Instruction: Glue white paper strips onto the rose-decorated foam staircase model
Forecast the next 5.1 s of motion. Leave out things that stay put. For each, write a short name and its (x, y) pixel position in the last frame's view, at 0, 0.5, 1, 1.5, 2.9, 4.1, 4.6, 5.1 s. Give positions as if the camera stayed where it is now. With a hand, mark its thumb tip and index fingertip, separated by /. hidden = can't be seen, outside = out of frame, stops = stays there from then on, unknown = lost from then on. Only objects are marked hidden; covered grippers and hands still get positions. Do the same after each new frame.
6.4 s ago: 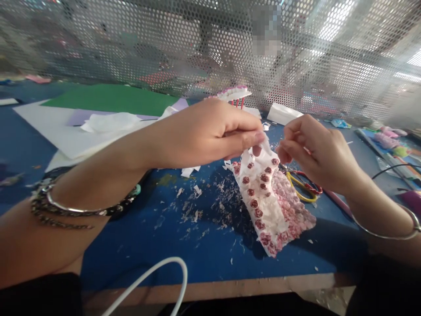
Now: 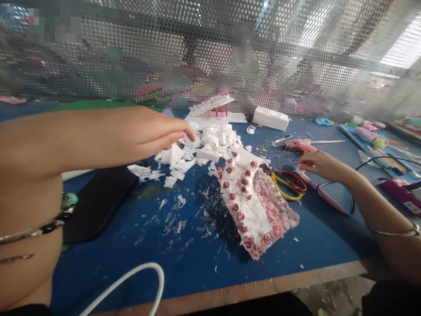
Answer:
white paper strips: hidden (229, 141) (237, 136) (235, 143) (173, 117) (190, 131) (228, 137) (220, 128)
left hand: (179, 136)/(185, 132) (234, 146)/(241, 133) (243, 150)/(229, 163) (243, 141)/(229, 160) (180, 52)/(163, 120) (210, 79)/(180, 139) (235, 138)/(234, 156) (224, 131)/(208, 154)
right hand: (297, 168)/(299, 170) (264, 155)/(253, 149) (247, 136)/(237, 139) (247, 147)/(245, 151) (240, 166)/(241, 168) (246, 164)/(242, 168) (232, 172)/(234, 137) (239, 205)/(233, 194)

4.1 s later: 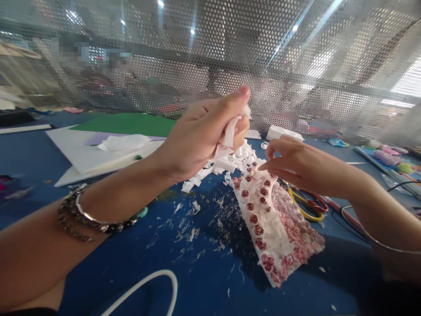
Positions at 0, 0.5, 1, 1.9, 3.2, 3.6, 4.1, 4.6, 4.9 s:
white paper strips: (232, 128) (257, 141) (251, 131) stops
left hand: (256, 86)/(222, 135) (262, 142)/(260, 160) (253, 136)/(238, 154) (259, 136)/(240, 158) stops
right hand: (268, 172)/(261, 177) (259, 173)/(264, 140) (260, 213)/(253, 201) (262, 203)/(260, 212) (265, 177)/(261, 182) (267, 176)/(259, 172) (266, 176)/(264, 181) unknown

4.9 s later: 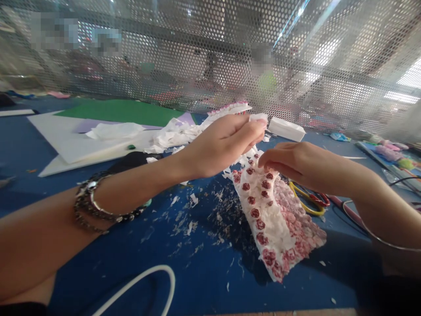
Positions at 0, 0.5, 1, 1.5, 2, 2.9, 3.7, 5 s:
white paper strips: (259, 118) (258, 119) (258, 119) (258, 123) (259, 152) (257, 164) (259, 170) (257, 173)
left hand: (264, 121)/(240, 147) (263, 123)/(242, 148) (263, 122)/(241, 148) (263, 127)/(243, 150) (278, 159)/(248, 185) (255, 158)/(244, 170) (254, 172)/(251, 175) (253, 183)/(239, 187)
right hand: (271, 167)/(261, 171) (271, 167)/(260, 171) (270, 169)/(260, 174) (276, 164)/(266, 168) (270, 160)/(263, 159) (265, 173)/(259, 179) (277, 169)/(262, 171) (271, 175)/(255, 174)

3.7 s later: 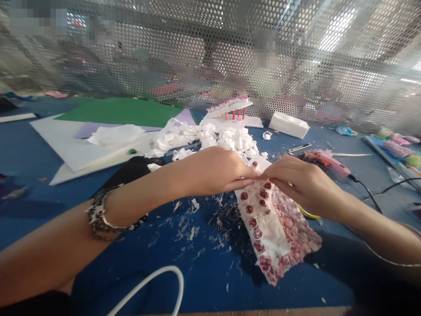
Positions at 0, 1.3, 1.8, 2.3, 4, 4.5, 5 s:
rose-decorated foam staircase model: (275, 222) (275, 222) (275, 222) (275, 222) (275, 222) (270, 213) (272, 215)
left hand: (252, 182)/(250, 182) (251, 193)/(238, 195) unknown
right hand: (274, 180)/(260, 181) (269, 185)/(253, 182) (274, 185)/(263, 178) (275, 181)/(265, 181) (270, 177)/(271, 177) (280, 250)/(266, 232) (280, 245)/(273, 244)

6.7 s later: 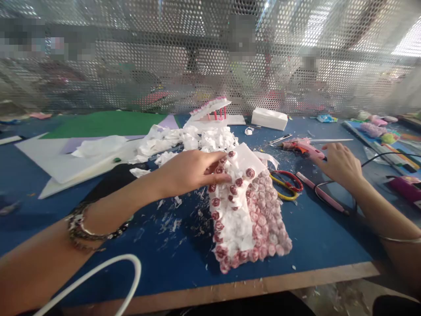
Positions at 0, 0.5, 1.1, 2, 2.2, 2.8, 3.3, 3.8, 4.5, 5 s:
rose-decorated foam staircase model: (247, 211) (229, 225) stops
pink hot glue gun: (305, 148) (302, 145) (276, 122) (263, 129) (264, 128) (268, 124) (264, 128) (267, 127) (274, 125) (274, 124)
left hand: (230, 176)/(226, 158) (227, 180)/(231, 168) (222, 196)/(221, 182) (220, 190)/(213, 194) stops
right hand: (314, 156)/(322, 150) (308, 151)/(307, 145) (285, 145)/(293, 119) (277, 144)/(275, 122) (278, 142)/(276, 122) (280, 137)/(279, 120) (274, 147)/(277, 121) (280, 141)/(280, 120) (289, 137)/(288, 120) (285, 143)/(288, 120)

